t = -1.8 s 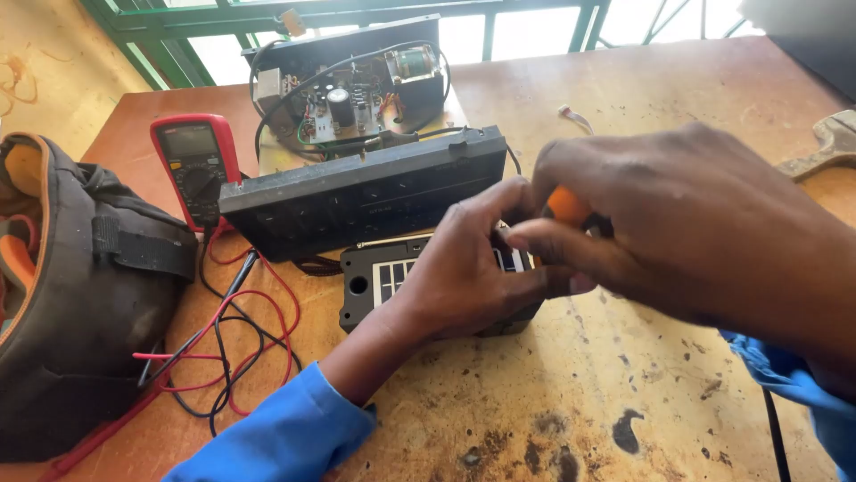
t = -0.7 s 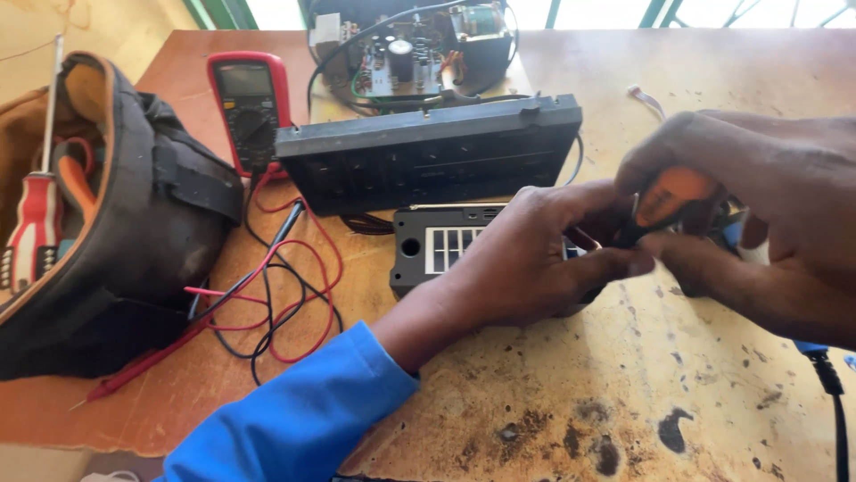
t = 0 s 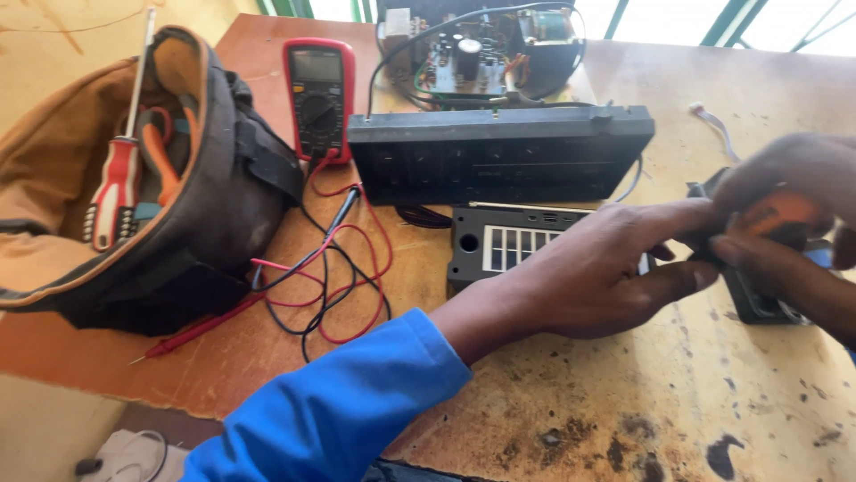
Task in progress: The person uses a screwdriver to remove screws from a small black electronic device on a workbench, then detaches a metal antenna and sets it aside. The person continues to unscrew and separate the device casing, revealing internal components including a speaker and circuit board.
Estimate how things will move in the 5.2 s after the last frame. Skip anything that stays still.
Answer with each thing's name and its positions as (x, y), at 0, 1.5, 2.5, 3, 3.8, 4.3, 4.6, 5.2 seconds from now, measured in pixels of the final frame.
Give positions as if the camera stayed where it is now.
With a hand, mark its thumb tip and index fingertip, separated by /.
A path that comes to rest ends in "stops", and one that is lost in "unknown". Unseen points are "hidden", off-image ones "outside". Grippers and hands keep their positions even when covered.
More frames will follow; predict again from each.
orange and black screwdriver: (756, 224) (759, 241) outside outside (804, 165) (718, 192) (719, 197) (721, 174)
small black radio with solar panel: (542, 252) (578, 259) (588, 260) (606, 261) (606, 261) (565, 279) (557, 275) (592, 289)
left hand: (715, 275)/(734, 233) (645, 288)/(713, 232) (709, 277)/(714, 246) (746, 281)/(755, 272) (628, 226)/(645, 205) (622, 233)/(650, 217) (628, 232)/(646, 232) (639, 233)/(655, 244)
right hand: (717, 242)/(721, 219) (682, 276)/(730, 218) outside unknown

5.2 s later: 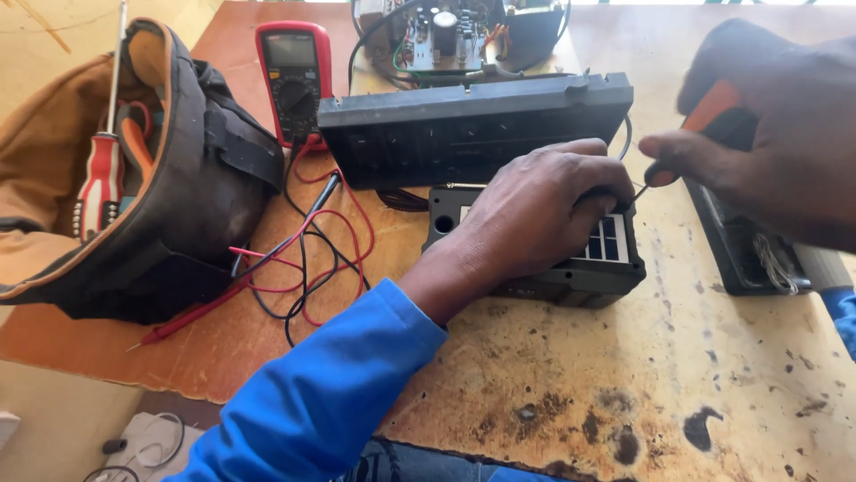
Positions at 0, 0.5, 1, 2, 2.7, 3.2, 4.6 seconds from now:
orange and black screwdriver: (693, 134) (687, 136) (702, 128) (706, 150) (702, 152) (709, 142) (690, 139)
left hand: (607, 199)/(624, 208) (609, 197)/(646, 171) (633, 201)/(641, 192) (626, 214)/(642, 211) (606, 206)/(644, 203) (607, 203)/(618, 202) (609, 204)/(640, 201)
right hand: (635, 143)/(700, 113) (628, 125)/(707, 116) (639, 138)/(719, 130) (667, 178)/(696, 109) (706, 186)/(680, 134) (611, 180)/(701, 90) (646, 178)/(670, 132)

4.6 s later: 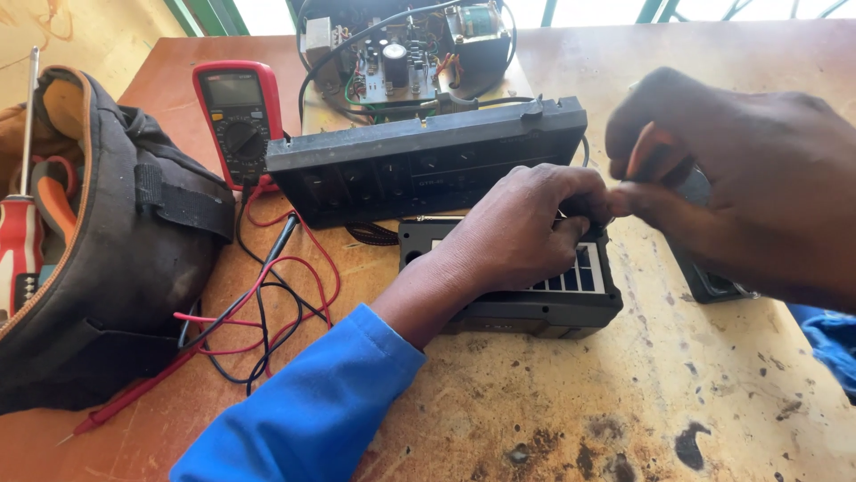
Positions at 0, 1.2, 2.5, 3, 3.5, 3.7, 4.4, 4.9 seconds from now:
orange and black screwdriver: (646, 161) (671, 152) (744, 113) (793, 106) outside (746, 122) (647, 226) (638, 245)
small black radio with solar panel: (512, 278) (506, 279) (523, 278) (570, 274) (570, 274) (570, 274) (508, 277) (511, 277)
left hand: (575, 228)/(604, 222) (566, 225)/(601, 225) (624, 235)/(621, 228) (713, 265)/(720, 250) (658, 225)/(661, 208) (558, 337)/(561, 192) (537, 332)/(514, 209) (539, 332)/(514, 211)
right hand: (608, 201)/(626, 154) (594, 201)/(673, 123) (720, 134)/(742, 96) unknown

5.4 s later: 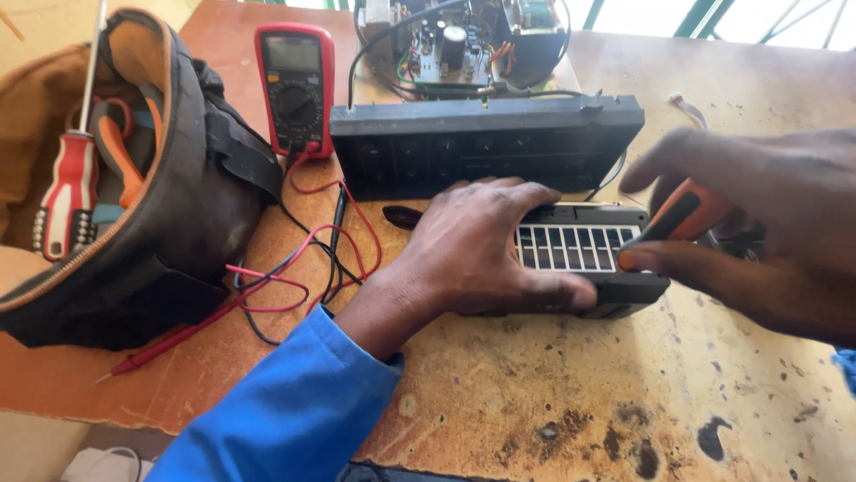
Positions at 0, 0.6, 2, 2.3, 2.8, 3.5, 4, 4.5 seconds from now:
orange and black screwdriver: (669, 221) (686, 225) (680, 231) (688, 225) (670, 254) (681, 227) stops
left hand: (589, 296)/(556, 194) (514, 126)/(565, 174) (607, 285)/(637, 245) (621, 289)/(625, 262) (585, 282)/(633, 232) (650, 297)/(637, 199) (643, 295)/(646, 184) (644, 290)/(647, 201)
right hand: (618, 259)/(645, 204) (612, 240)/(675, 225) (617, 247)/(655, 215) (609, 261)/(666, 197) (618, 270)/(633, 207) (622, 263)/(650, 180) (619, 261)/(640, 189) (657, 262)/(680, 187)

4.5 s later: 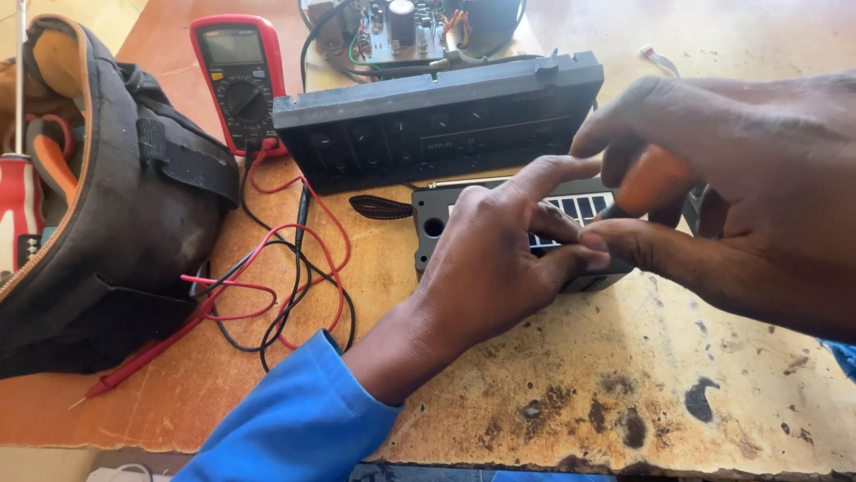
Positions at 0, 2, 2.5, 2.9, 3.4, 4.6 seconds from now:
orange and black screwdriver: (639, 191) (757, 121) (614, 189) (619, 190) (598, 199) (562, 217)
left hand: (604, 257)/(598, 162) (593, 229)/(597, 140) (483, 309)/(493, 154) (490, 304)/(486, 150) (497, 303)/(491, 157) (503, 301)/(511, 166)
right hand: (612, 226)/(631, 144) (696, 167)/(692, 163) (586, 213)/(600, 174) (583, 215)/(618, 181) (551, 230)/(589, 173) (592, 219)/(578, 230)

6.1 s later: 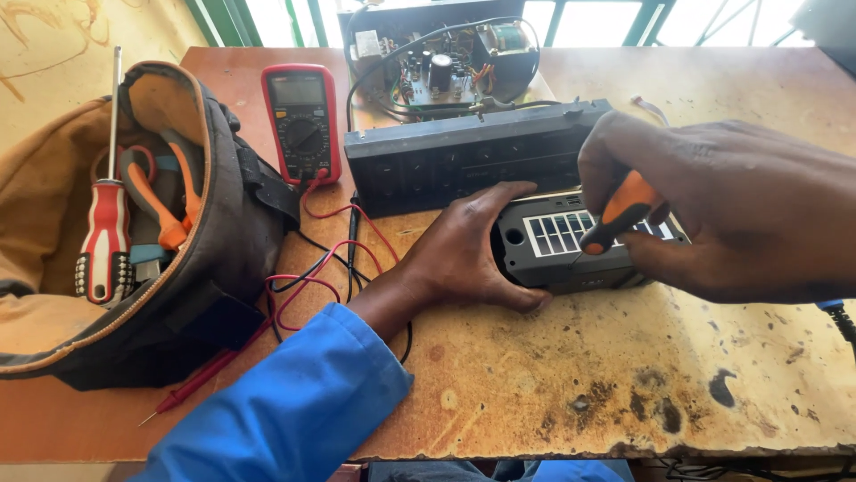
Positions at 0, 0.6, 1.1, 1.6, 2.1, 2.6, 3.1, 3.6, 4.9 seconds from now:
orange and black screwdriver: (615, 217) (614, 214) (629, 197) (615, 217) (624, 203) (635, 198) (624, 192) (616, 212) (636, 203)
left hand: (543, 301)/(537, 182) (572, 284)/(574, 244) (572, 283)/(576, 237) stops
right hand: (618, 252)/(602, 187) (597, 230)/(609, 200) (569, 234)/(626, 159) (604, 255)/(601, 191) (591, 230)/(602, 203) (602, 228)/(618, 195) (574, 227)/(602, 171) (596, 235)/(603, 195) (588, 228)/(636, 203)

